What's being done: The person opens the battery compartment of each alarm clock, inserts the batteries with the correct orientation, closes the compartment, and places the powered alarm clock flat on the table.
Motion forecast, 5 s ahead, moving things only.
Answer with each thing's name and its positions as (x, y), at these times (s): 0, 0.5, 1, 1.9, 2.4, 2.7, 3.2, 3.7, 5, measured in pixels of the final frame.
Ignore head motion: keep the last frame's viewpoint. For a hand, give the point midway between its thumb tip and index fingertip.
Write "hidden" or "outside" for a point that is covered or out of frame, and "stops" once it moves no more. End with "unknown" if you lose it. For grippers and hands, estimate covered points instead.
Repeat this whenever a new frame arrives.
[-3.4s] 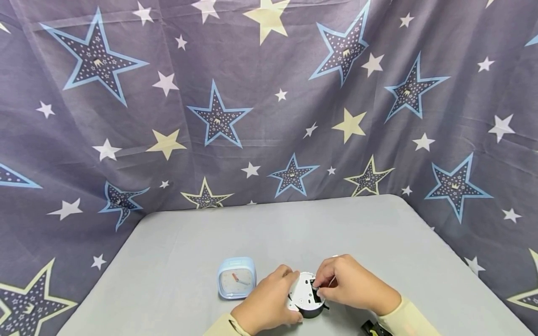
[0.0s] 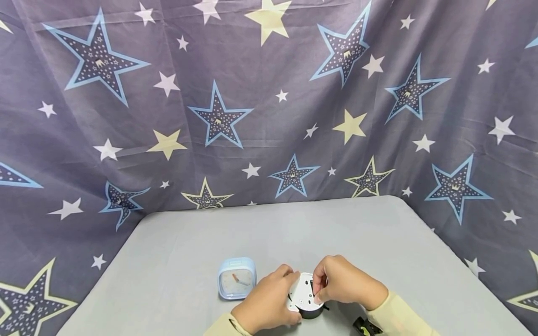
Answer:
right hand: (310, 295) (310, 295) (310, 295) (311, 295) (310, 294) (310, 294) (311, 291) (311, 291) (317, 276)

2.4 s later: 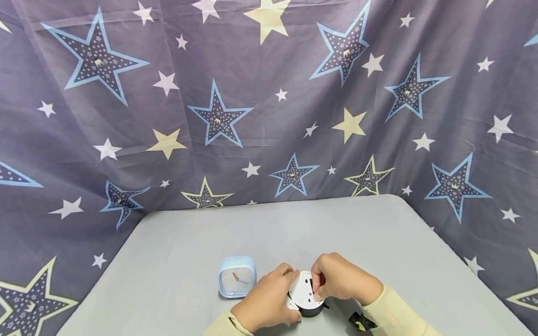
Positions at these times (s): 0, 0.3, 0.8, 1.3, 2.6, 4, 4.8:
right hand: (310, 293) (310, 292) (310, 290) (310, 290) (316, 275) (330, 270) (331, 270)

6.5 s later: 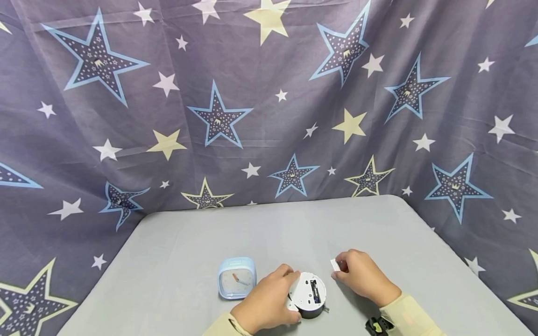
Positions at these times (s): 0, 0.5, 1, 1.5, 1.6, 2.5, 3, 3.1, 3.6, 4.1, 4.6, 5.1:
white battery cover: (335, 265) (334, 269) (331, 263) (331, 256) (331, 257) (329, 267) (322, 280) (321, 281) (319, 280) (319, 286) stops
right hand: (327, 269) (329, 270) (325, 264) (324, 256) (324, 258) (320, 264) (315, 274) (315, 275) (312, 275) (309, 278) stops

